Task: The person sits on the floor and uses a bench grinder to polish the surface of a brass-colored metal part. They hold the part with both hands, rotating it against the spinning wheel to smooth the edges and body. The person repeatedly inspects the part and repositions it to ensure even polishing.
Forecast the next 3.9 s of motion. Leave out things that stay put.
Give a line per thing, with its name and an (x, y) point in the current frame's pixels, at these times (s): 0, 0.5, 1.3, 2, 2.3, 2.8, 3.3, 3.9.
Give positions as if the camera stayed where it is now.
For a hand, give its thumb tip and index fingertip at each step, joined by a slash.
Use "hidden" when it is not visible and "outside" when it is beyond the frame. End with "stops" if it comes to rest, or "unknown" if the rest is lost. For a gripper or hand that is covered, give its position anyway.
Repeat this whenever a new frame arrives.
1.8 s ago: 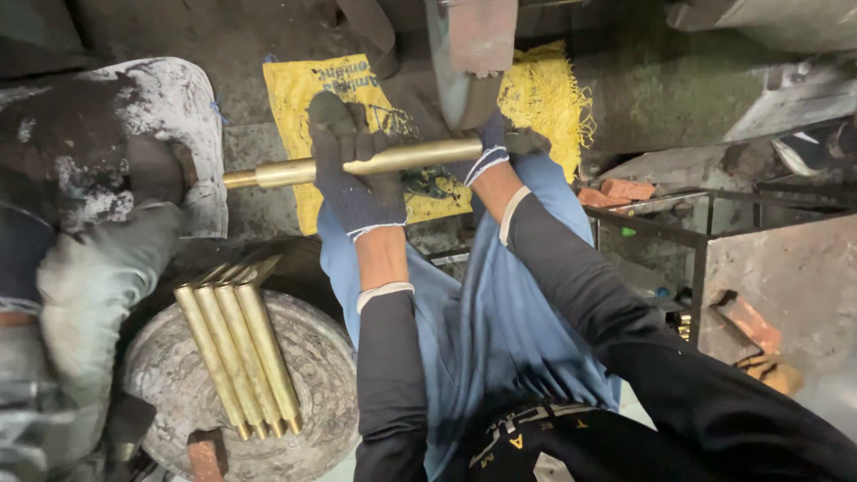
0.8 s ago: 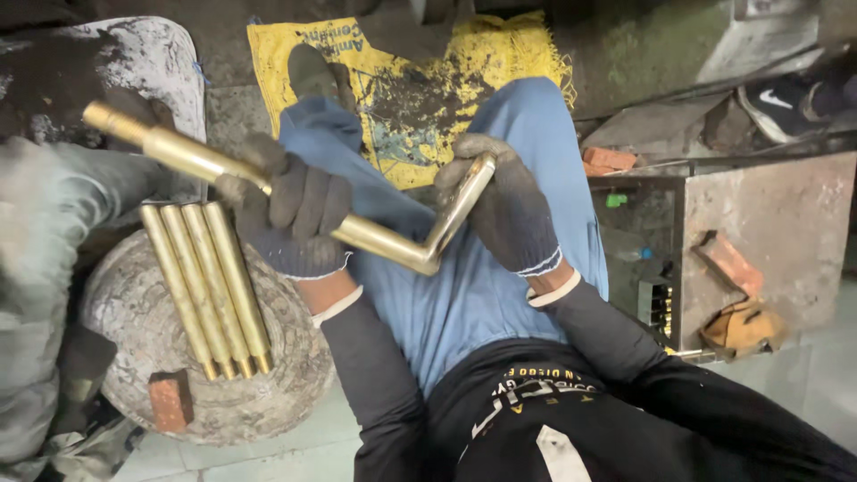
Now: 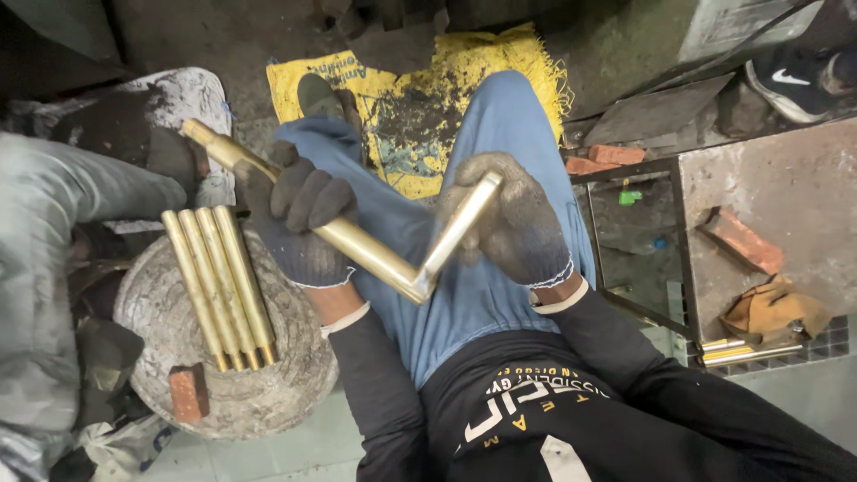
L-shaped brass part: (355, 244) (374, 244) (466, 163) (420, 102) (413, 91) (381, 75) (384, 74) (406, 122)
long reddish polishing compound bar: (742, 241) (742, 241) (742, 241) (728, 238) (735, 183) (419, 85) (423, 77) (742, 236)
left hand: (239, 174)/(274, 163) (246, 198)/(286, 178) (440, 190)/(432, 146) (413, 123)/(408, 100) (412, 110)/(402, 96) (395, 85)/(388, 84) (399, 81)/(391, 79) (406, 147)/(399, 124)
right hand: (522, 186)/(469, 177) (543, 163)/(488, 154) (553, 122)/(518, 121) (694, 239)/(726, 223) (763, 171)/(750, 174) (405, 75)/(399, 74) (408, 77)/(419, 61) (720, 213)/(733, 224)

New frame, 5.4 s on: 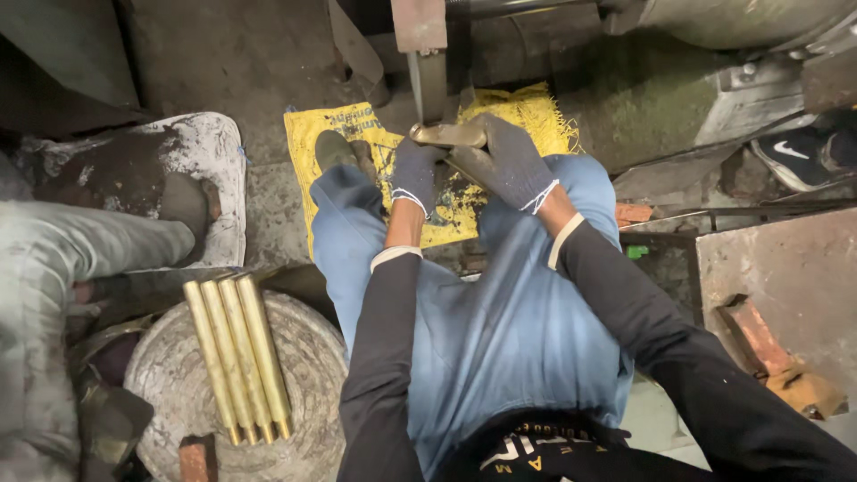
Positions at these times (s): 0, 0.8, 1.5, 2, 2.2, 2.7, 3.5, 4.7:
L-shaped brass part: (445, 135) (437, 135) (442, 136) (434, 138) (428, 139) (412, 161) (430, 154) (420, 155)
left hand: (446, 147)/(445, 127) (432, 148)/(429, 134) (440, 147)/(434, 148) (429, 148)/(418, 143) (421, 154)/(412, 148) (397, 168)/(381, 157) (434, 171)/(415, 155) (436, 159)/(400, 142)
right hand: (456, 154)/(450, 138) (449, 145)/(450, 131) (471, 135)/(457, 136) (460, 139)/(454, 142) (455, 139)/(454, 147) (451, 166)/(440, 169) (454, 133)/(437, 139) (442, 150)/(438, 159)

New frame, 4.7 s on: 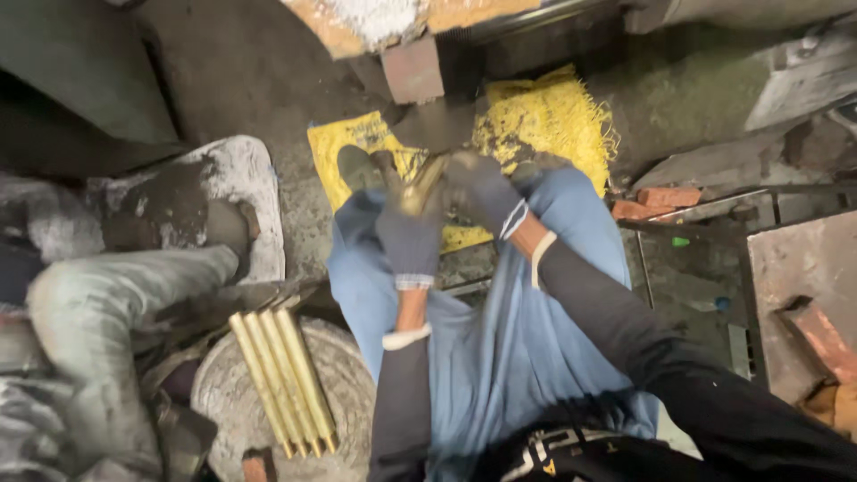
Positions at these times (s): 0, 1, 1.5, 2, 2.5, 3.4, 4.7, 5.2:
L-shaped brass part: (423, 185) (436, 162) (512, 271) (532, 293) (520, 355) (480, 168) (489, 161) (491, 176)
left hand: (438, 192)/(402, 175) (440, 158)/(420, 156) (517, 316)/(496, 279) (418, 400)/(386, 363) (476, 350)/(461, 289) (446, 175)/(454, 158) (447, 171)/(449, 165) (449, 170)/(457, 162)
right hand: (446, 176)/(443, 183) (452, 169)/(451, 167) (481, 327)/(474, 298) (518, 352)/(504, 329) (515, 402)/(502, 381) (486, 194)/(495, 173) (489, 186)/(485, 174) (483, 196)/(481, 191)

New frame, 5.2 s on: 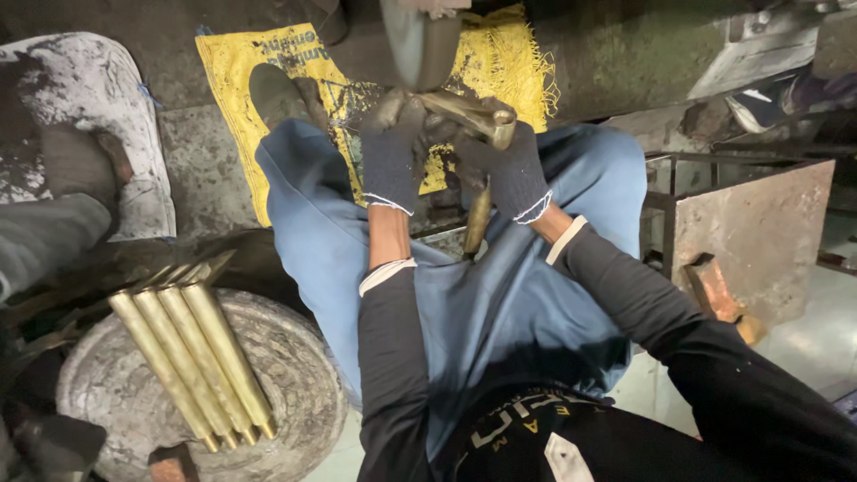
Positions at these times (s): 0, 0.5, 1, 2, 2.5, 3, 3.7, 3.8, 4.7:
L-shaped brass part: (471, 116) (459, 114) (436, 111) (505, 248) (434, 110) (429, 106) (423, 105) (427, 101) (496, 142)
left hand: (417, 103)/(427, 92) (410, 108)/(412, 113) (376, 98)/(387, 98) (519, 318)/(495, 292) (451, 147)/(425, 126) (442, 135)/(427, 116) (418, 122)/(410, 110) (421, 120)/(412, 108) (437, 116)/(447, 116)
right hand: (463, 141)/(458, 134) (449, 134)/(446, 123) (435, 134)/(446, 125) (493, 225)/(484, 192) (437, 113)/(435, 86) (431, 114)/(435, 87) (427, 107)/(441, 84) (428, 103)/(438, 87) (486, 169)/(504, 124)

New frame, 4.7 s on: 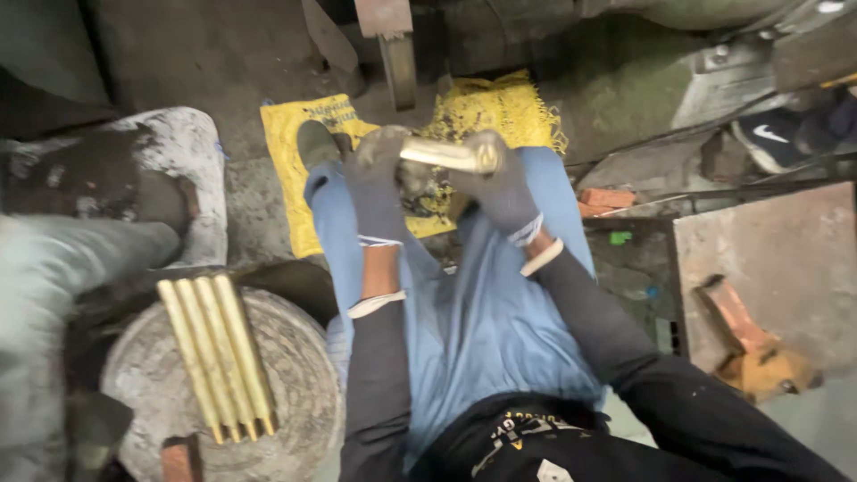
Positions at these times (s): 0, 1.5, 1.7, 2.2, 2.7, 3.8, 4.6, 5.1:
L-shaped brass part: (453, 155) (443, 286) (439, 277) (431, 170) (418, 124) (434, 187) (449, 223) (403, 247)
long reddish polishing compound bar: (730, 312) (730, 312) (730, 312) (730, 312) (730, 312) (730, 312) (730, 297) (509, 176)
left hand: (397, 131)/(407, 133) (406, 261)/(416, 234) (400, 254)/(408, 224) (383, 166)/(396, 144) (388, 140)/(397, 131) (461, 240)/(437, 211) (461, 278)/(460, 261) (428, 295)/(425, 275)
right hand: (452, 181)/(466, 147) (442, 328)/(453, 285) (441, 316)/(450, 279) (441, 200)/(451, 174) (423, 142)/(431, 128) (429, 253)/(429, 211) (701, 287)/(735, 274) (505, 146)/(490, 130)

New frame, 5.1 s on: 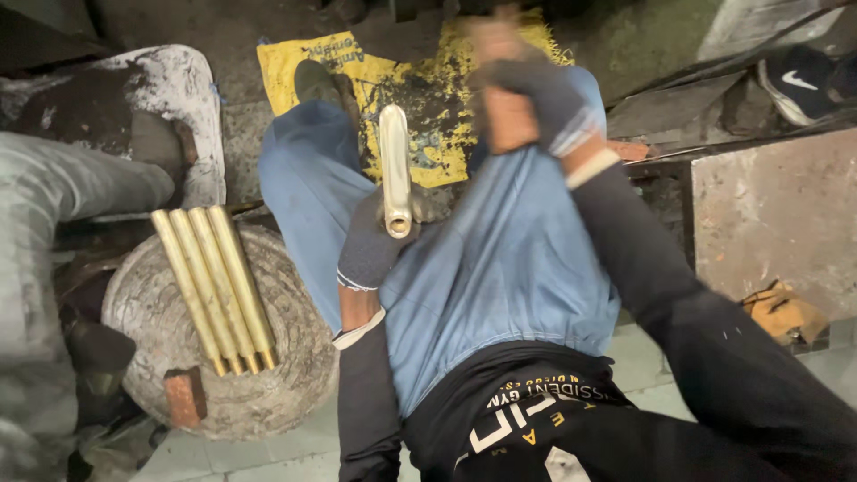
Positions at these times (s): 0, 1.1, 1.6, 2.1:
L-shaped brass part: (395, 174) (394, 170) (377, 147) (435, 136)
long reddish polishing compound bar: (505, 87) (716, 220) (708, 249) (708, 249)
left hand: (420, 225)/(418, 204) (426, 234)/(425, 212) (428, 200)/(422, 174) (445, 183)/(418, 125)
right hand: (503, 66)/(488, 54) (718, 189)/(737, 200) (649, 141)/(662, 123) (432, 192)/(434, 171)

